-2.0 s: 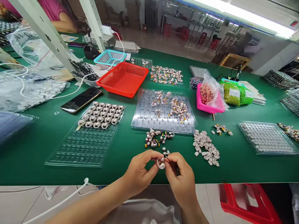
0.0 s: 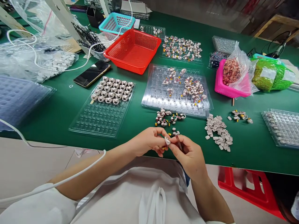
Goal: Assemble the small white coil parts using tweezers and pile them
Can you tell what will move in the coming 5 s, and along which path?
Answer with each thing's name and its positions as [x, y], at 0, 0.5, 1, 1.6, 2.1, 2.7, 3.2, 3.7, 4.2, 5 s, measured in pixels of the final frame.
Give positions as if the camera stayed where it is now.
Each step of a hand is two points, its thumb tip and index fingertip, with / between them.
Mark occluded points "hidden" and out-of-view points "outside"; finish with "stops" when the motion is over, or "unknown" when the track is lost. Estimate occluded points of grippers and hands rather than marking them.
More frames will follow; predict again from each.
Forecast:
white curved earbud shell: [167, 141] [168, 145] [173, 138] [169, 138] [169, 137] [168, 137] [170, 141] [168, 144] [169, 142] [170, 140]
metal tweezers: [180, 145] [179, 147] [181, 138] [178, 139] [178, 142] [175, 147] [172, 153] [168, 155] [174, 158] [179, 141]
left hand: [174, 144]/[169, 141] [173, 150]/[169, 146] [173, 143]/[171, 139] [170, 143]/[171, 142] [168, 142]/[170, 141] [171, 144]/[171, 141] [169, 138]/[171, 139] [170, 144]/[169, 144] [174, 144]/[171, 142] [173, 141]/[175, 136]
right hand: [170, 144]/[169, 143] [172, 149]/[170, 150] [173, 141]/[174, 143] [171, 139]/[170, 141] [170, 139]/[168, 142] [174, 144]/[167, 143] [175, 149]/[168, 146] [173, 151]/[165, 147] [177, 152]/[171, 146] [171, 140]/[173, 143]

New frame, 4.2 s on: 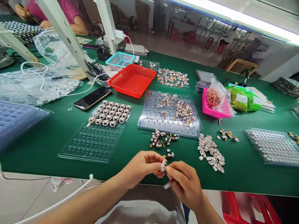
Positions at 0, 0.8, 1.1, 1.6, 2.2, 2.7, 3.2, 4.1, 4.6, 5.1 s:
white curved earbud shell: [164, 166] [165, 164] [164, 170] [164, 175] [164, 176] [165, 170] [164, 179] [163, 166] [163, 164] [159, 165]
metal tweezers: [169, 184] [174, 164] [173, 166] [174, 176] [175, 177] [175, 166] [175, 176] [174, 163] [175, 169] [194, 169]
left hand: [168, 167]/[166, 165] [168, 165]/[169, 159] [164, 168]/[170, 165] [161, 171]/[171, 170] [161, 172]/[171, 172] [165, 169]/[170, 165] [161, 172]/[172, 173] [167, 167]/[168, 163] [167, 166]/[167, 164] [163, 165]/[162, 166]
right hand: [172, 176]/[166, 170] [166, 163]/[168, 166] [165, 167]/[169, 169] [165, 173]/[168, 172] [166, 175]/[169, 174] [165, 168]/[171, 170] [164, 175]/[170, 175] [164, 167]/[166, 167] [164, 168]/[166, 169] [197, 167]/[182, 162]

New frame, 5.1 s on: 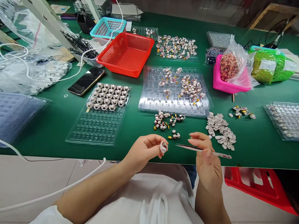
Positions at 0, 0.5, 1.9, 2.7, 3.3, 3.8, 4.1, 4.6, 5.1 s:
white curved earbud shell: [164, 147] [164, 150] [164, 146] [165, 147] [165, 148] [169, 150] [170, 149] [171, 156] [170, 159]
metal tweezers: [203, 151] [201, 155] [193, 165] [193, 162] [194, 166] [185, 155] [185, 155] [184, 154] [182, 157]
left hand: [168, 146]/[167, 147] [166, 151]/[166, 148] [168, 147]/[168, 144] [166, 147]/[169, 144] [169, 149]/[170, 146] [171, 150]/[174, 146] [171, 149]/[175, 143] [168, 152]/[179, 149] [167, 154]/[178, 154]
right hand: [206, 148]/[189, 143] [205, 154]/[190, 150] [190, 165]/[186, 163] [189, 163]/[189, 160] [188, 166]/[186, 165] [178, 152]/[175, 147] [171, 151]/[171, 149] [172, 151]/[175, 154] [172, 156]/[175, 156]

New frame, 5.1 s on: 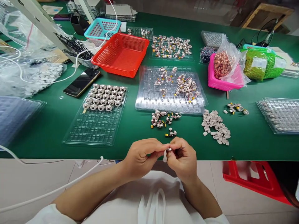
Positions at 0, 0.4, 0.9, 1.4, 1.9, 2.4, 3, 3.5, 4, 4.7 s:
white curved earbud shell: [166, 155] [164, 155] [163, 145] [160, 142] [161, 144] [162, 145] [164, 147] [166, 149] stops
metal tweezers: [178, 152] [176, 152] [178, 145] [181, 147] [181, 151] [178, 149] [179, 151] [180, 152] [180, 150] [177, 150]
left hand: [163, 150]/[173, 150] [162, 149]/[171, 150] [164, 144]/[167, 140] [165, 141]/[166, 140] [164, 142]/[164, 139] [163, 144]/[164, 141] [162, 145]/[167, 142] [161, 145]/[169, 144] [163, 149]/[169, 147] [162, 150]/[168, 148]
right hand: [168, 152]/[171, 152] [166, 152]/[170, 152] [165, 145]/[165, 146] [169, 146]/[166, 146] [166, 154]/[168, 152] [163, 149]/[164, 151] [166, 149]/[166, 152] [168, 149]/[168, 152] [167, 150]/[171, 151] [167, 149]/[167, 145]

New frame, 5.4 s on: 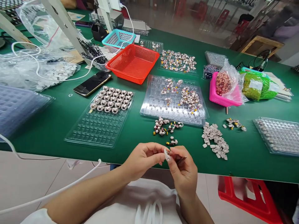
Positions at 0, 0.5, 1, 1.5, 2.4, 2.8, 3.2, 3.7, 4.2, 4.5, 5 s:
white curved earbud shell: [167, 155] [165, 155] [168, 157] [168, 159] [170, 155] [167, 151] [171, 153] [170, 154] [171, 165] [169, 165] [168, 162]
metal tweezers: [179, 161] [175, 176] [180, 177] [186, 173] [190, 163] [234, 163] [208, 148] [207, 156] [188, 163] [187, 163] [189, 164]
small white cover piece: hidden hidden hidden hidden hidden hidden hidden [197, 150] [177, 150] [176, 151] [179, 153]
left hand: [170, 157]/[171, 156] [170, 156]/[169, 153] [173, 157]/[172, 153] [173, 158]/[171, 157] [174, 156]/[172, 158] [173, 152]/[171, 156] [175, 154]/[173, 155] [174, 153]/[174, 153] [168, 161]/[176, 159] [165, 162]/[175, 160] [166, 159]/[173, 158]
right hand: [170, 158]/[169, 153] [173, 164]/[170, 156] [174, 164]/[171, 157] [173, 163]/[173, 161] [179, 157]/[176, 161] [221, 154]/[218, 152] [206, 147]/[205, 147] [197, 150]/[198, 151] [177, 155]/[178, 151] [176, 156]/[178, 149] [177, 157]/[178, 152]

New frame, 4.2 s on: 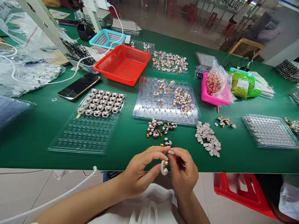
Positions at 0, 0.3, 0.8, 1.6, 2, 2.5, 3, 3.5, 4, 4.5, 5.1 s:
white curved earbud shell: [164, 168] [162, 168] [161, 165] [158, 156] [158, 156] [159, 159] [160, 161] [161, 163] [163, 162] [163, 165] [158, 163]
metal tweezers: [181, 164] [180, 165] [183, 165] [182, 163] [180, 163] [178, 162] [178, 162] [180, 161] [179, 159] [177, 164] [173, 165]
small white cover piece: [171, 152] [169, 153] [173, 155] [168, 156] [165, 157] [162, 157] [163, 157] [163, 158] [164, 158] [163, 160] [159, 158]
left hand: [161, 164]/[169, 162] [158, 165]/[168, 162] [159, 162]/[166, 160] [162, 154]/[165, 154] [161, 153]/[162, 152] [160, 157]/[162, 154] [158, 157]/[166, 154] [158, 160]/[168, 155] [155, 160]/[171, 153] [157, 162]/[169, 156] [153, 161]/[165, 156]
right hand: [171, 156]/[172, 153] [169, 157]/[171, 151] [171, 158]/[171, 154] [169, 158]/[169, 156] [167, 160]/[167, 158] [164, 159]/[164, 156] [164, 160]/[164, 156] [165, 161]/[164, 158] [165, 159]/[162, 157] [164, 163]/[160, 159] [161, 161]/[157, 159]

